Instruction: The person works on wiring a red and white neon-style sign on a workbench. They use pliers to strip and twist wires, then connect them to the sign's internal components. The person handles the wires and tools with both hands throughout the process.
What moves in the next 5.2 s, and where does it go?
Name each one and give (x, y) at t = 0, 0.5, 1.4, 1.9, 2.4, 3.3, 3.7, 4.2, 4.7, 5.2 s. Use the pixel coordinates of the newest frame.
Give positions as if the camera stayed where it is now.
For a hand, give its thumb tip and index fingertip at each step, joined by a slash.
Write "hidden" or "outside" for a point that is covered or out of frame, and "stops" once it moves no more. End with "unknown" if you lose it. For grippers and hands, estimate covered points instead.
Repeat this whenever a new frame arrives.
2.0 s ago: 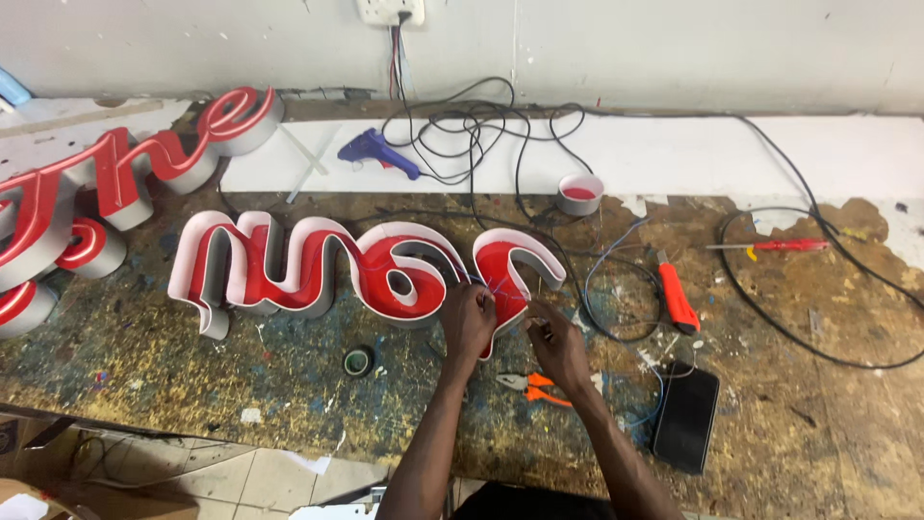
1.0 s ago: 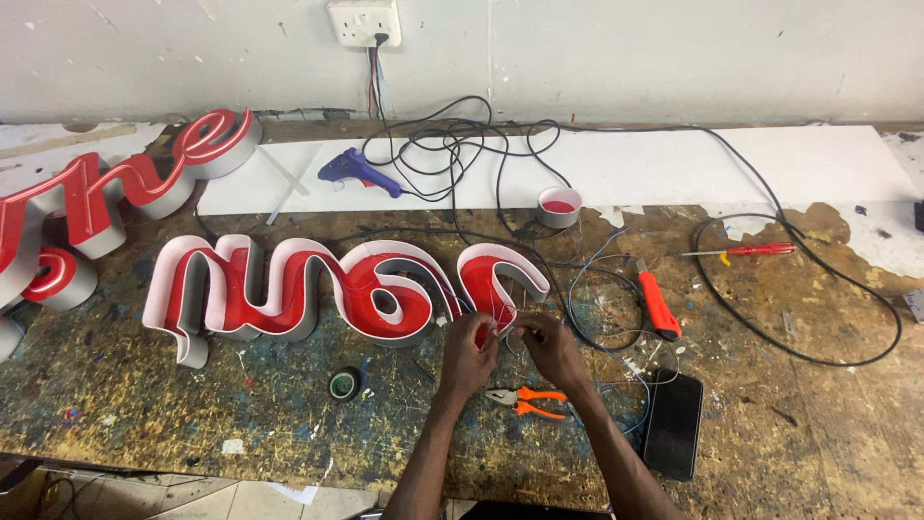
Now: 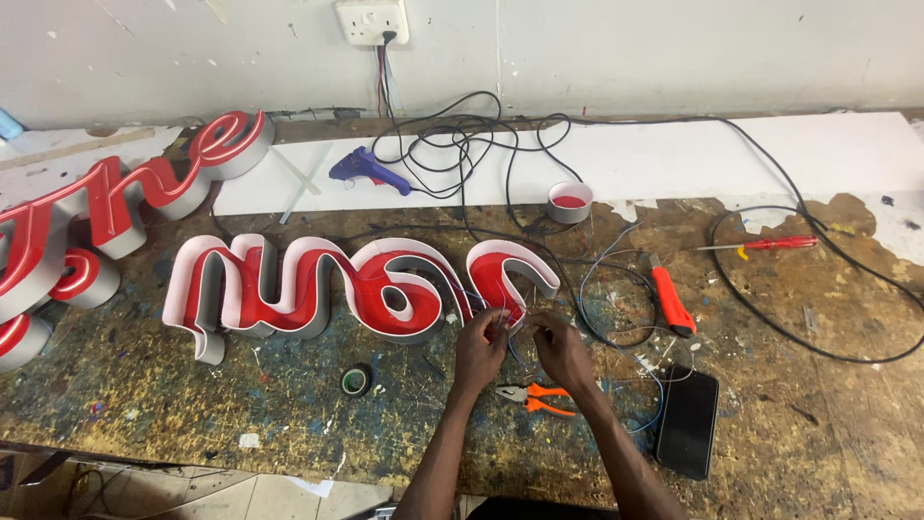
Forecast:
right hand: (539, 328)/(522, 320) (541, 336)/(525, 305) (526, 332)/(519, 308) (530, 331)/(517, 313) (526, 330)/(512, 319) (517, 316)/(510, 328) (516, 317)/(509, 328) (517, 315)/(522, 310) (515, 329)/(506, 328) (519, 323)/(507, 325)

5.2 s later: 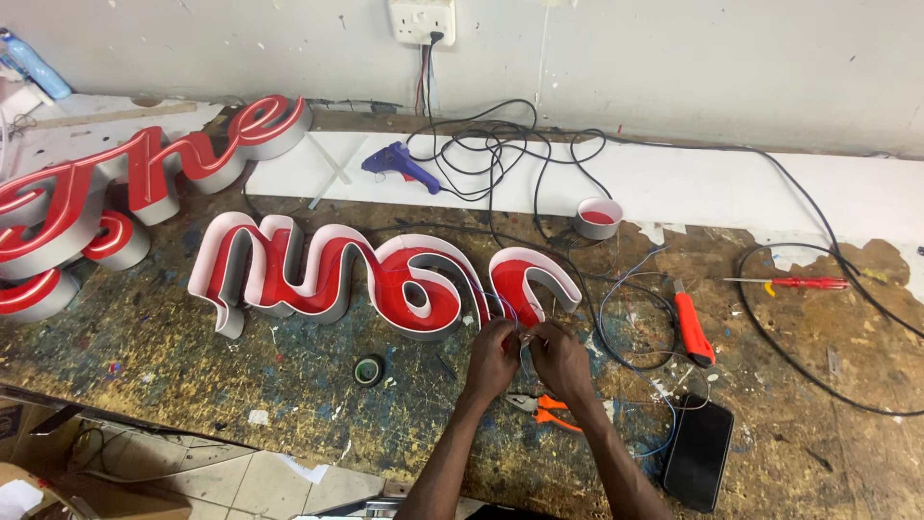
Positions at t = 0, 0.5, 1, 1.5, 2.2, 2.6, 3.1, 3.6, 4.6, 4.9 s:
right hand: (538, 334)/(526, 334) (536, 341)/(523, 339) (531, 338)/(528, 335) (533, 333)/(527, 335) (535, 339)/(528, 338) (533, 339)/(524, 340) (545, 353)/(533, 328) (533, 339)/(526, 332) (538, 342)/(531, 338) (534, 347)/(518, 350)

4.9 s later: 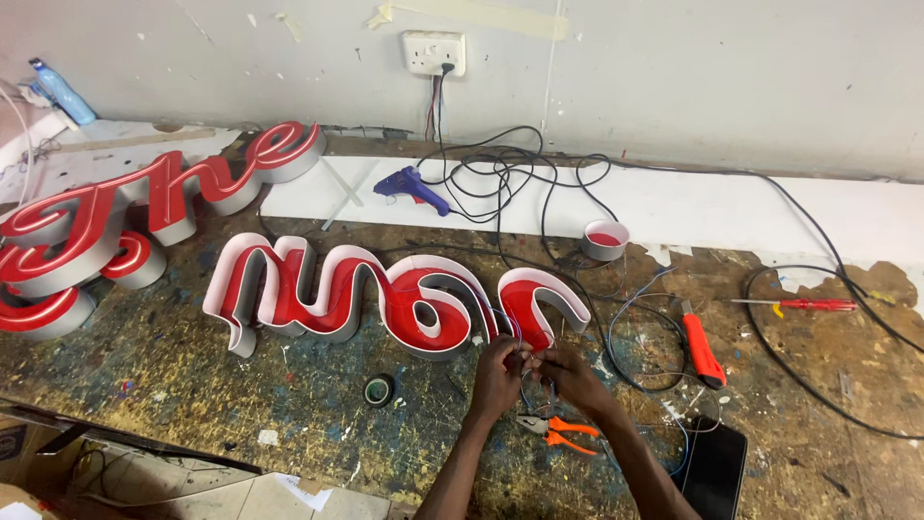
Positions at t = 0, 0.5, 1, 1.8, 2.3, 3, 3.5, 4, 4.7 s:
thin blue and white wires: (525, 354) (530, 357) (538, 353) (526, 354) (530, 357) (531, 355) (527, 353) (548, 359) (548, 360)
left hand: (521, 349)/(531, 349) (527, 352)/(533, 353) (523, 349)/(530, 348) (520, 347)/(531, 348) (524, 348)/(532, 352) (525, 348)/(532, 344) (506, 338)/(469, 322) (548, 363)/(550, 349) (546, 355)/(545, 356)
right hand: (542, 366)/(526, 369) (540, 361)/(536, 359) (557, 351)/(557, 348) (536, 360)/(531, 356) (537, 357)/(535, 349) (538, 353)/(532, 357) (548, 347)/(543, 354) (556, 354)/(547, 360) (551, 361)/(545, 364)

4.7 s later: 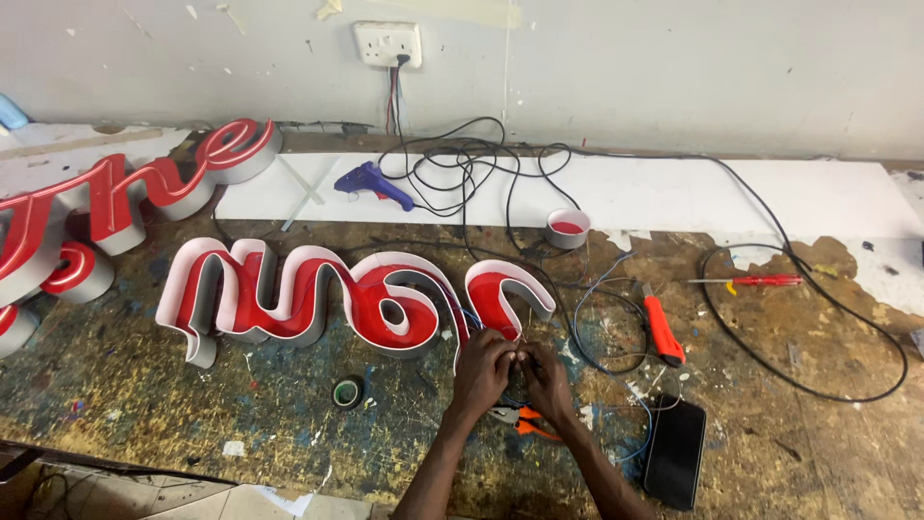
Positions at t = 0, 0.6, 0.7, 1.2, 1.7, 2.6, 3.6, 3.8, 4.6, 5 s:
thin blue and white wires: (517, 352) (514, 352) (514, 352) (518, 348) (512, 343) (505, 329) stops
left hand: (514, 347)/(514, 348) (514, 348)/(512, 353) (509, 349)/(511, 356) (513, 351)/(514, 351) (506, 344)/(509, 343) (497, 330)/(502, 328) stops
right hand: (520, 353)/(514, 356) (521, 350)/(513, 362) (521, 348)/(517, 365) (521, 348)/(519, 344) (520, 341)/(514, 338) (513, 328)/(506, 322) (508, 325)/(505, 336) (512, 328)/(508, 336) (512, 333)/(507, 337) (511, 332)/(505, 319)

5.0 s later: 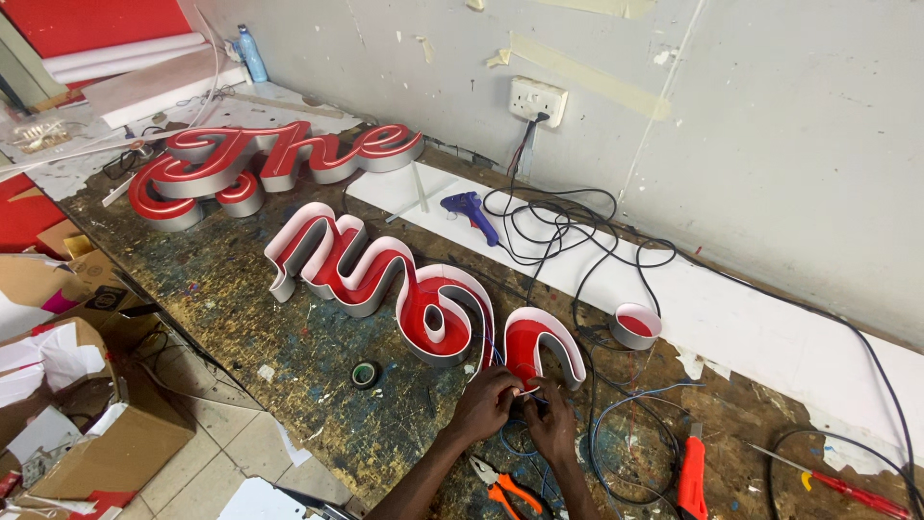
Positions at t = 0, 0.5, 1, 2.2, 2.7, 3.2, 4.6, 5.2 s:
right hand: (527, 396)/(528, 381) (522, 397)/(524, 384) (525, 396)/(525, 387) (530, 391)/(521, 390) (529, 388)/(522, 392) (530, 387)/(524, 394) (531, 392)/(528, 390) (523, 391)/(514, 398)

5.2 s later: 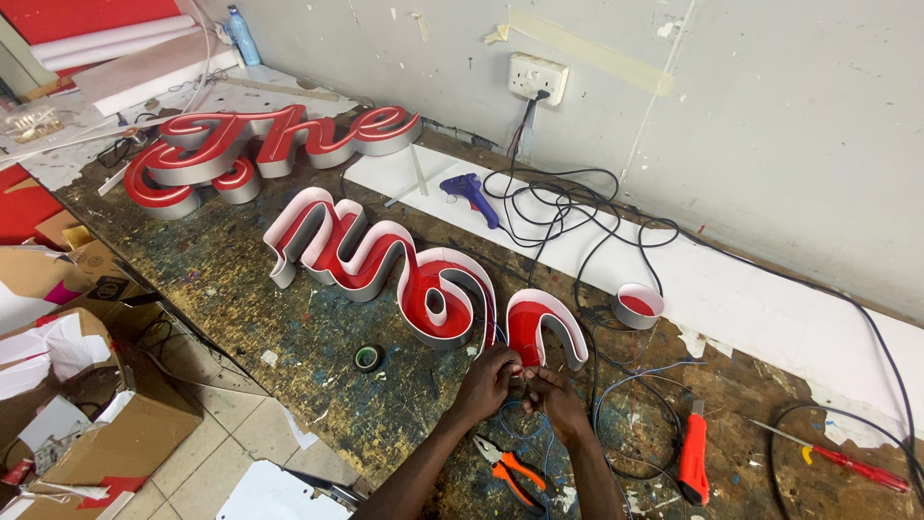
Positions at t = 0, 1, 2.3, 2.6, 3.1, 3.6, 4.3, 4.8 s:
right hand: (526, 372)/(516, 379) (528, 380)/(518, 375) (541, 386)/(537, 369) (528, 387)/(527, 380) (523, 385)/(521, 382) (537, 376)/(532, 375) (530, 382)/(526, 384) (530, 379)/(523, 381)

